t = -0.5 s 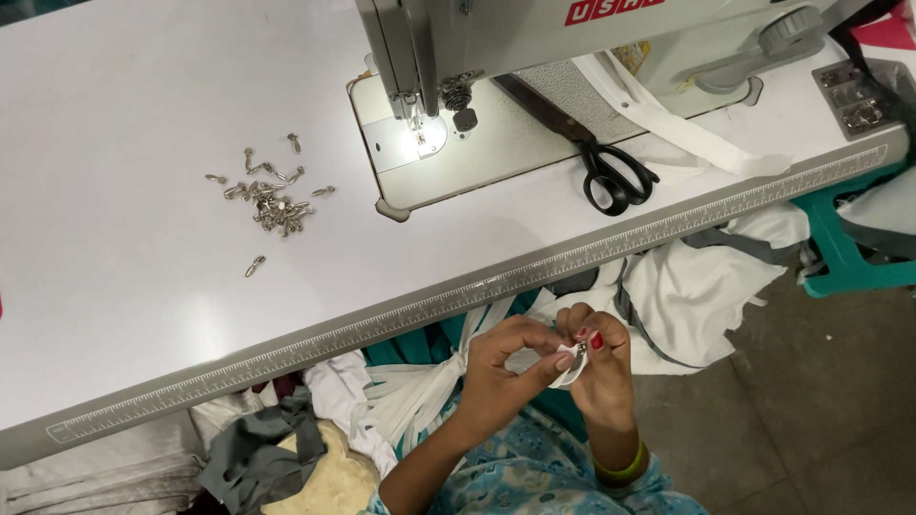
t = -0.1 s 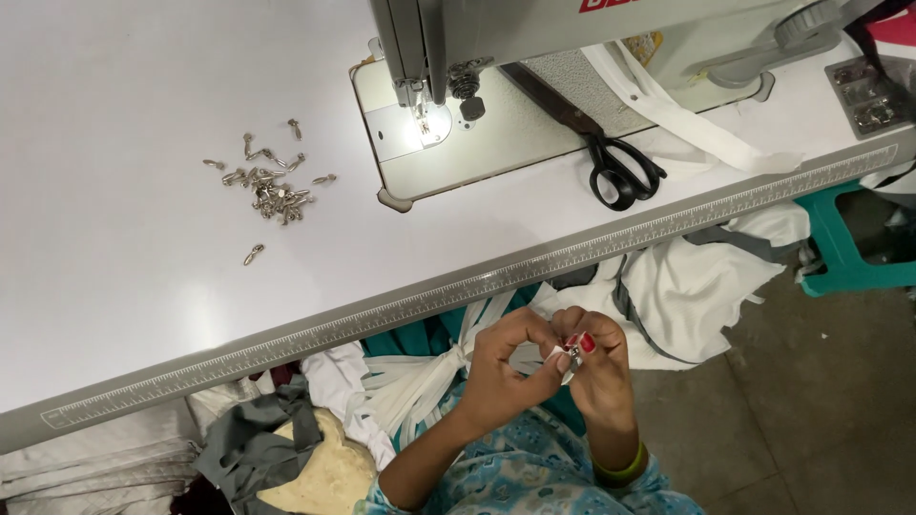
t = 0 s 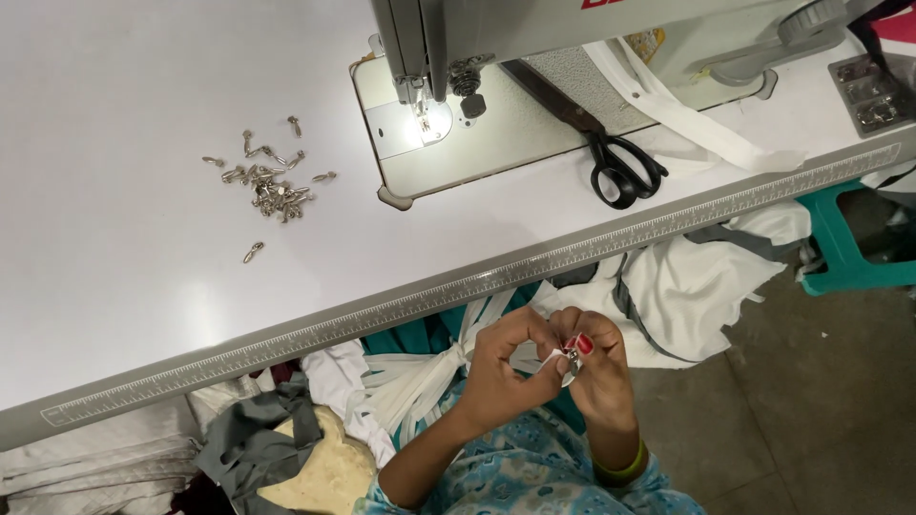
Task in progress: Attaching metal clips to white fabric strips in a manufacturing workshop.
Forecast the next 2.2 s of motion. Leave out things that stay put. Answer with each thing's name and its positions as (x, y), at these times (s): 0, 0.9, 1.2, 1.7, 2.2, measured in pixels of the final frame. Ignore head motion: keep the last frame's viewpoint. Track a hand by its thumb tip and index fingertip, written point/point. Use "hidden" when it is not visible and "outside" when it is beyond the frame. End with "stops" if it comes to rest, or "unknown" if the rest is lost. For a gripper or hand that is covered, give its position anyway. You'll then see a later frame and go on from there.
left hand: (563, 359)/(546, 358) (570, 362)/(557, 358) (566, 367)/(551, 363) (573, 351)/(568, 343) (569, 348)/(566, 338)
right hand: (583, 340)/(578, 352) (584, 348)/(590, 355) (582, 351)/(587, 358) (601, 340)/(590, 345) (590, 336)/(581, 333)

